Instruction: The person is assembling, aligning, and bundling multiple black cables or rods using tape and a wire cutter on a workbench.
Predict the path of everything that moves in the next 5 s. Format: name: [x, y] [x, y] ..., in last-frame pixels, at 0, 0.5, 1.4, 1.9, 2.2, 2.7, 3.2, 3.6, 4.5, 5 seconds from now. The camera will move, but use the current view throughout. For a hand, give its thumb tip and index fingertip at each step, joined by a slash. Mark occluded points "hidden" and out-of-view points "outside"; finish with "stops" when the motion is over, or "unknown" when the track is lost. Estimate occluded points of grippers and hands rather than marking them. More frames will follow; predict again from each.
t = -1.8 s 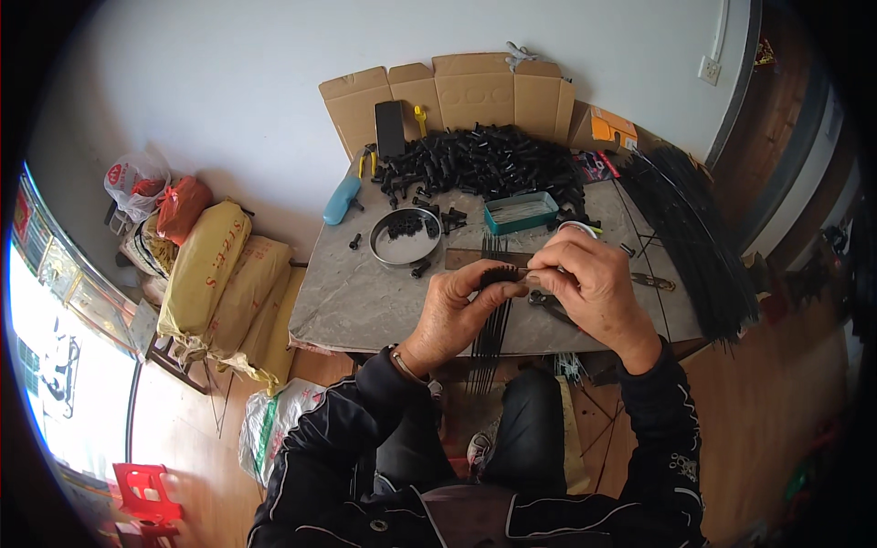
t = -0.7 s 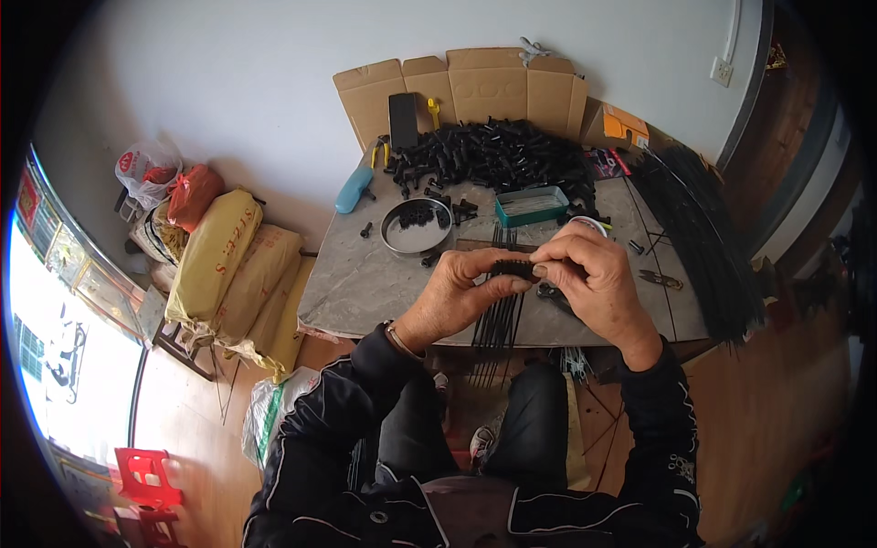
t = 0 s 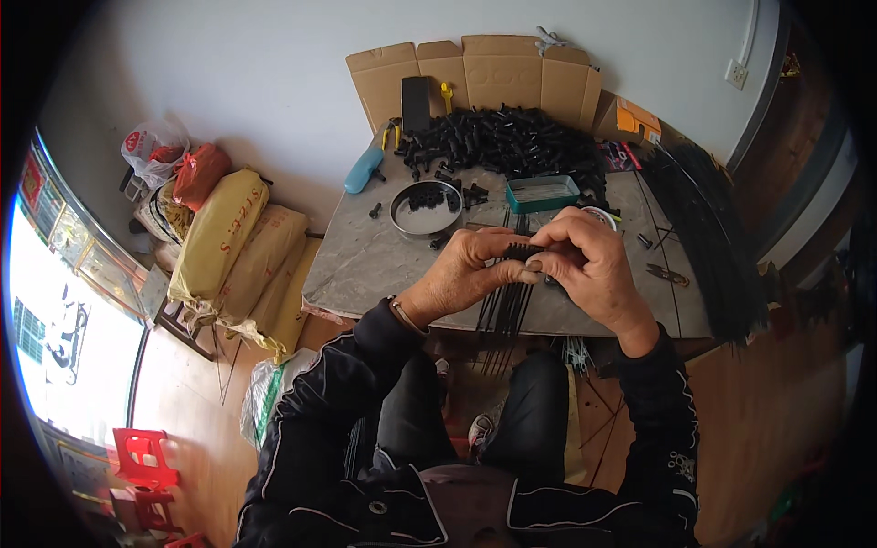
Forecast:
bundle of thin black rods: [508, 295] [502, 294] [500, 307] [514, 323] [509, 320] [509, 321] stops
left hand: [532, 282]/[536, 257] [527, 283]/[534, 248] [526, 339]/[523, 267] [519, 362]/[526, 292] [508, 366]/[520, 290] [523, 357]/[519, 287] stops
right hand: [530, 260]/[540, 244] [520, 254]/[537, 235] [519, 226]/[526, 222] [549, 185]/[551, 187] [513, 211]/[519, 212] [524, 206]/[521, 203] [516, 219]/[512, 215] [534, 192]/[533, 188] [532, 227]/[533, 224] [533, 228]/[532, 225]

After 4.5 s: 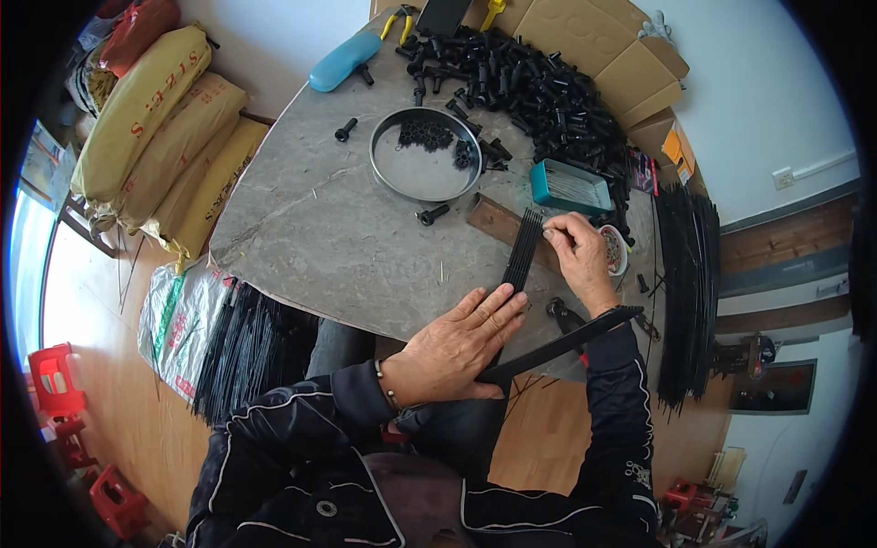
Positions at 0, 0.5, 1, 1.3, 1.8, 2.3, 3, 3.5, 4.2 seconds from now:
right hand: [554, 231]/[555, 227] [553, 232]/[552, 227] [556, 232]/[557, 228] [555, 232]/[554, 228] [550, 219]/[545, 213] [573, 244]/[569, 241] [569, 195]/[567, 193] [587, 182]/[589, 182] [559, 234]/[554, 228]

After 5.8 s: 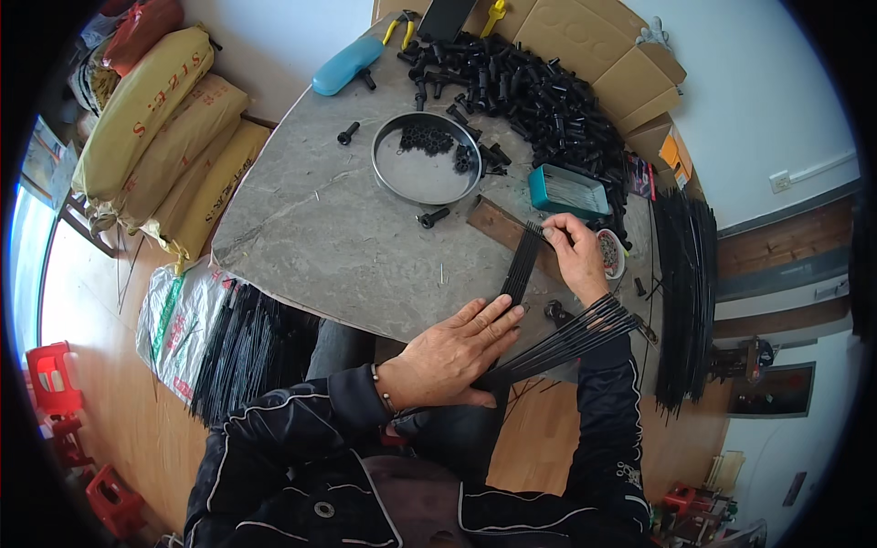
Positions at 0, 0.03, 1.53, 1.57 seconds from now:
bundle of thin black rods: [495, 364] [495, 365] [431, 435] [420, 434]
left hand: [492, 402]/[515, 332] [492, 401]/[515, 332] [431, 446]/[431, 422] [431, 446]/[432, 423]
right hand: [551, 230]/[549, 226] [550, 230]/[547, 225] [443, 452]/[436, 448] [438, 457]/[432, 452]

